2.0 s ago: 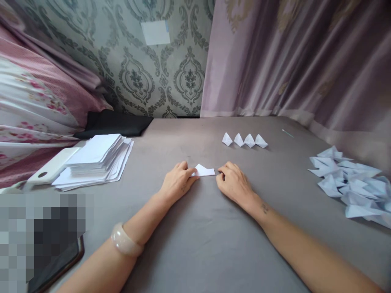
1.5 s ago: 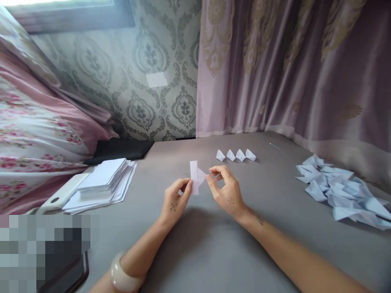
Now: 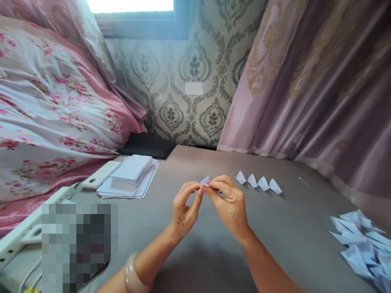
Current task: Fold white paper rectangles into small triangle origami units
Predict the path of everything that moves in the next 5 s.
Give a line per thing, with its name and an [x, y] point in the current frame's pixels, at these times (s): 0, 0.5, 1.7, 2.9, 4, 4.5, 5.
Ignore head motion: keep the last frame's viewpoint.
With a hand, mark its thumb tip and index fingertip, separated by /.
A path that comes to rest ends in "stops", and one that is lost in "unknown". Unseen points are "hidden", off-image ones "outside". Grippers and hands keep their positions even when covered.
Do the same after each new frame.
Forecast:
white folded origami paper: [206, 184] [222, 181] [221, 187] [222, 180] [224, 182] [227, 183] [224, 188]
left hand: [201, 193]/[204, 188] [218, 188]/[219, 181] [219, 177]/[218, 178] [223, 177]/[222, 169] [226, 181]/[227, 171] [228, 182]/[228, 173] [230, 180]/[228, 175]
right hand: [205, 186]/[204, 189] [220, 182]/[220, 185] [224, 182]/[219, 185] [225, 178]/[219, 168] [229, 175]/[226, 175] [232, 174]/[226, 176] [229, 177]/[223, 177]

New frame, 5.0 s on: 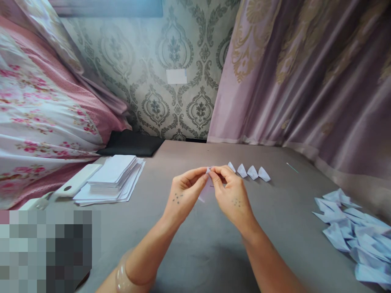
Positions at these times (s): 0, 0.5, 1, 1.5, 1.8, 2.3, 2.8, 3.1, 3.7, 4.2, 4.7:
white folded origami paper: [206, 185] [200, 187] [205, 184] [206, 189] [201, 192] [198, 193] [200, 192] [199, 193] [210, 187] [200, 181] [197, 184]
left hand: [211, 176]/[211, 170] [202, 171]/[204, 172] [203, 170]/[204, 169] [203, 170]/[203, 174] [200, 170]/[200, 174] [199, 169]/[201, 172] [203, 173]/[201, 175] [202, 178]/[200, 180] [207, 186]/[211, 184] [199, 177]/[201, 178] [195, 173]/[196, 173]
right hand: [212, 172]/[206, 173] [203, 174]/[206, 179] [204, 174]/[202, 167] [204, 174]/[201, 169] [203, 177]/[196, 168] [207, 183]/[195, 168] [202, 174]/[199, 178] [200, 180]/[199, 181] [205, 182]/[208, 184] [203, 175]/[204, 174] [201, 178]/[193, 174]

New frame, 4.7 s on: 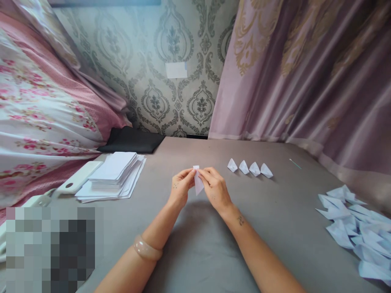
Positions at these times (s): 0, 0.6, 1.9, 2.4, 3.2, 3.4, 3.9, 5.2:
white folded origami paper: [198, 181] [199, 178] [204, 179] [205, 183] [200, 185] [201, 184] [200, 185] [200, 189]
left hand: [196, 170]/[197, 170] [203, 175]/[199, 167] [206, 178]/[208, 170] [207, 176]/[207, 171] [199, 169]/[200, 170] [202, 172]/[201, 172] [199, 171]/[198, 173] [201, 176]/[200, 177]
right hand: [202, 175]/[195, 170] [204, 174]/[198, 170] [206, 172]/[204, 173] [205, 172]/[202, 175] [199, 176]/[200, 171] [199, 175]/[200, 171] [199, 176]/[197, 168] [200, 176]/[199, 178]

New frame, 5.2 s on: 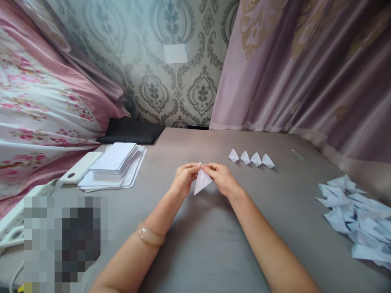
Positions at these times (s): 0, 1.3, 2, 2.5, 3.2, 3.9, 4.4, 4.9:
white folded origami paper: [202, 179] [208, 177] [199, 166] [199, 168] [203, 171] [199, 173] [203, 173] [204, 178]
left hand: [203, 166]/[202, 167] [210, 179]/[210, 175] [201, 170]/[201, 166] [200, 170]/[201, 165] [203, 174]/[204, 166] [198, 170]/[202, 168] [201, 167]/[201, 164] [204, 170]/[204, 173]
right hand: [202, 166]/[201, 168] [208, 167]/[208, 169] [202, 169]/[203, 160] [203, 171]/[201, 163] [205, 173]/[202, 162] [207, 175]/[199, 163] [207, 163]/[203, 165] [205, 165]/[202, 169]

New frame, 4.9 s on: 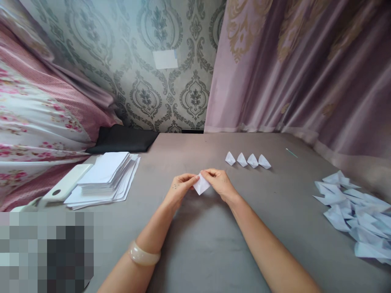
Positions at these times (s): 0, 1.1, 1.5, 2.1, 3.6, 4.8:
left hand: [200, 177]/[200, 179] [196, 183]/[198, 181] [195, 187]/[204, 187] [187, 195]/[200, 190] [196, 190]/[195, 193] [194, 189]/[195, 191]
right hand: [201, 171]/[199, 175] [208, 184]/[205, 182] [207, 185]/[201, 185] [214, 197]/[198, 190] [209, 191]/[206, 193] [210, 188]/[208, 192]

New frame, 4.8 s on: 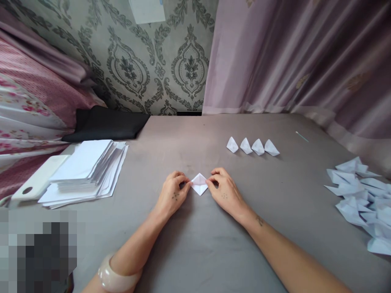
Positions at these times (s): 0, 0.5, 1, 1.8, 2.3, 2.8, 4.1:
left hand: [191, 182]/[192, 184] [191, 181]/[190, 184] [191, 181]/[193, 178] [190, 190]/[203, 182] [186, 180]/[186, 182] [190, 180]/[187, 182] [192, 180]/[192, 178]
right hand: [209, 180]/[207, 185] [209, 180]/[207, 185] [208, 180]/[208, 184] [211, 188]/[199, 183] [206, 194]/[195, 182] [206, 197]/[195, 183] [202, 179]/[202, 179]

